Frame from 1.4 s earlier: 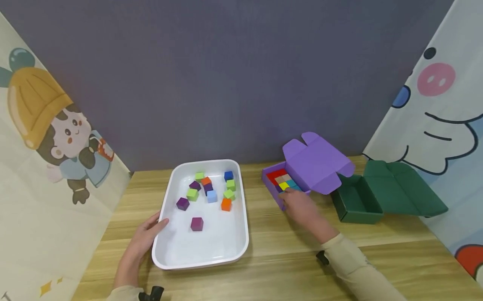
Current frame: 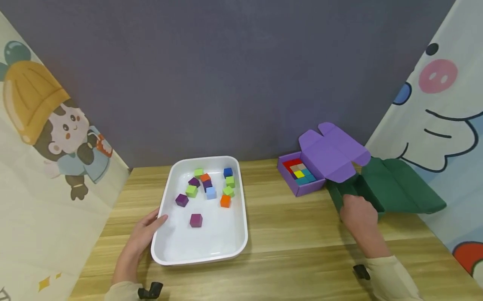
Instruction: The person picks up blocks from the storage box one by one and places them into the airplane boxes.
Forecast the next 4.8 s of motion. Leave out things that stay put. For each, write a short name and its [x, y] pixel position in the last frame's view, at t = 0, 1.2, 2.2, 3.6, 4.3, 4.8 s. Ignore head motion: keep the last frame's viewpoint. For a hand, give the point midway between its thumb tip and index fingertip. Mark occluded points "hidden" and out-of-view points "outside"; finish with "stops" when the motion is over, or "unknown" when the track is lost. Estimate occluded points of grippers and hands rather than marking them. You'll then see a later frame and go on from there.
dark green cardboard box: [382, 189] [309, 217] [297, 185] [287, 183] stops
lime green cube: [192, 191] [192, 191] [192, 191] [192, 192] [192, 194] [214, 168]
right hand: [352, 210] [284, 260] [278, 222] [189, 189] [189, 191] [213, 173]

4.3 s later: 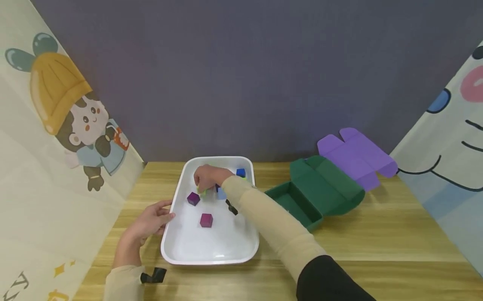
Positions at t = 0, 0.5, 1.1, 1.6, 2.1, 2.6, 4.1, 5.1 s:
lime green cube: [203, 193] [227, 169] [278, 189] [276, 199] [276, 200] [276, 199] [276, 202] [275, 203]
right hand: [200, 190] [226, 174] [282, 191] [281, 198] [280, 202] [282, 201] [280, 199] [226, 169]

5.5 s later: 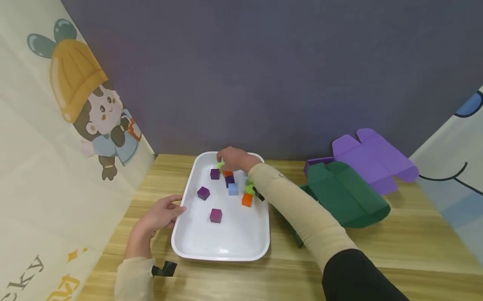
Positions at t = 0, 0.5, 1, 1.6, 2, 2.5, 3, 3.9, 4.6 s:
lime green cube: [221, 166] [219, 166] [220, 164] [245, 157] [278, 168] [298, 188] [295, 197] [292, 201] [295, 203]
right hand: [222, 166] [221, 169] [222, 166] [244, 160] [280, 173] [302, 190] [303, 196] [297, 199] [298, 195]

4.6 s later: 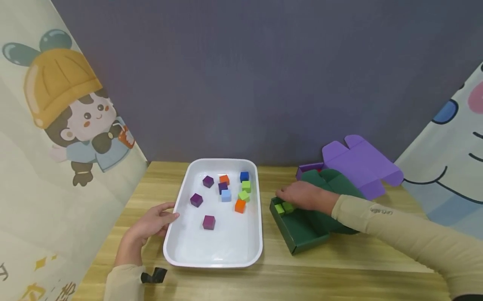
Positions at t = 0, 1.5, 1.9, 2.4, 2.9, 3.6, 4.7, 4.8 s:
lime green cube: [246, 186] [246, 186] [246, 186] [246, 186] [246, 186] hidden [249, 178] [254, 176]
right hand: [290, 200] [289, 207] [278, 189] [251, 175] [238, 174] [244, 185] [249, 175] [254, 173]

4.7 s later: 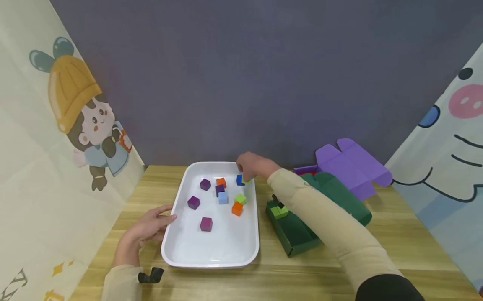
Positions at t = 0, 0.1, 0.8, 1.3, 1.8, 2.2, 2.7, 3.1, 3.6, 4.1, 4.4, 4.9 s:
lime green cube: [245, 180] [250, 178] [281, 189] [288, 203] [290, 206] stops
right hand: [245, 177] [250, 175] [283, 192] [293, 204] [295, 204] [294, 205] [292, 210] [291, 203] [291, 205] [278, 198] [260, 200] [233, 189]

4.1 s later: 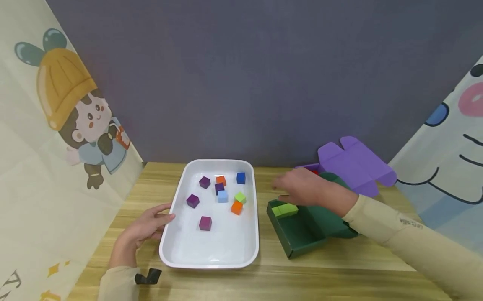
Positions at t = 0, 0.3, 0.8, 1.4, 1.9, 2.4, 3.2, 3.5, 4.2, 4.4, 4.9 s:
lime green cube: [240, 197] [240, 197] [240, 197] [240, 197] hidden hidden [249, 196] [263, 202] [285, 217] stops
right hand: [279, 198] [260, 202] [233, 189] [228, 192] [237, 192] [233, 189] [250, 197] [265, 205] [288, 219] [289, 223] [291, 219]

